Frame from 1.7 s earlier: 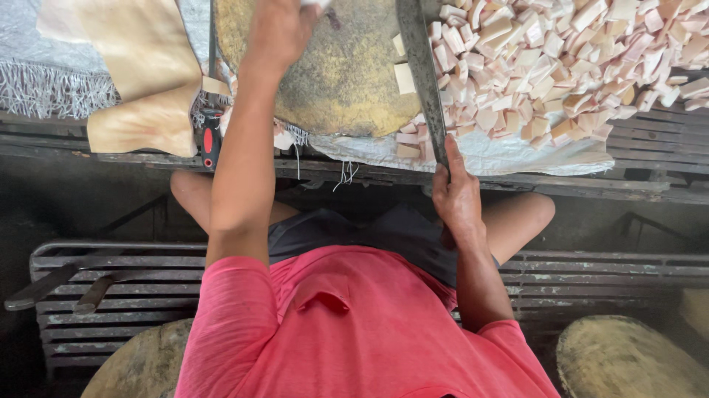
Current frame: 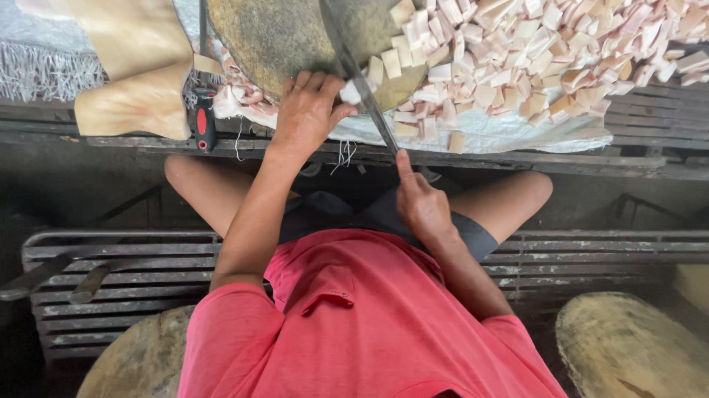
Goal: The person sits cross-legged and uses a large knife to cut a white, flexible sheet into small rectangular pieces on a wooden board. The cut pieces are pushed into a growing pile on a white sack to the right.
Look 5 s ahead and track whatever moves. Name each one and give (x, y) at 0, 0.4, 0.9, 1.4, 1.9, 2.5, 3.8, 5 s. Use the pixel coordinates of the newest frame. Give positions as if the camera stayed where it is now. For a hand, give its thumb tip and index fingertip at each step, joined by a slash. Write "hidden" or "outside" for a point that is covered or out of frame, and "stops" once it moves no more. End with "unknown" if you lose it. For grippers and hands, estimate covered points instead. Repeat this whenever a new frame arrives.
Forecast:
large knife: (360, 83) (370, 94) (419, 53) (427, 57) (435, 68) (464, 79) (404, 70) (458, 77)
white strip of sheet: hidden hidden hidden outside (369, 83) (369, 83) hidden hidden
white strip of sheet: hidden hidden hidden hidden outside hidden outside (358, 82)
left hand: (353, 113)/(340, 89) (299, 37)/(291, 21) unknown
right hand: (409, 185)/(414, 153) (415, 197)/(419, 162) (443, 151)/(452, 114) (439, 142)/(452, 107) (443, 163)/(461, 131) (453, 174)/(476, 146) (431, 164)/(437, 131) (440, 173)/(461, 145)

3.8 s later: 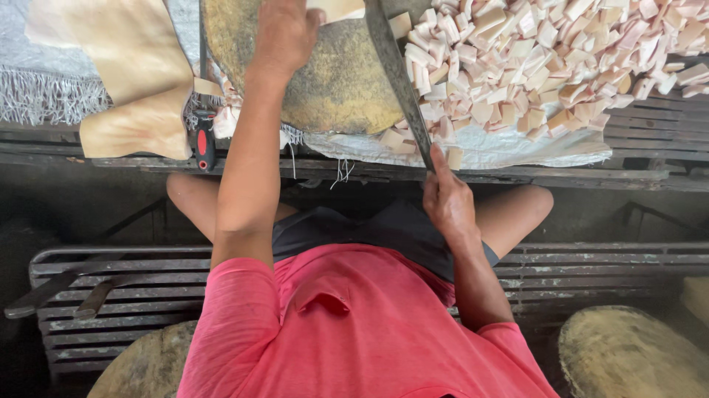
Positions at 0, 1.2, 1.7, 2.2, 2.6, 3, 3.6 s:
large knife: (401, 86) (453, 94) (431, 96) (366, 91) (366, 105) (423, 74) (462, 77)
white strip of sheet: (335, 9) (357, 99) (348, 102) (345, 105) (344, 107) hidden hidden
bunch of small cut pieces: hidden (387, 75) (387, 75) (387, 75) (387, 75) (455, 65) (520, 64)
left hand: (321, 18)/outside (348, 118)/(340, 96) (347, 120)/(335, 100) (350, 129)/(327, 103) (335, 122)/(316, 101) (440, 85)/(397, 44) (509, 76)/(489, 19)
right hand: (429, 177)/(435, 145) (438, 186)/(457, 160) (421, 188)/(425, 159) (405, 194)/(406, 164) (412, 201)/(414, 169) (454, 163)/(458, 130) (456, 132)/(454, 115)

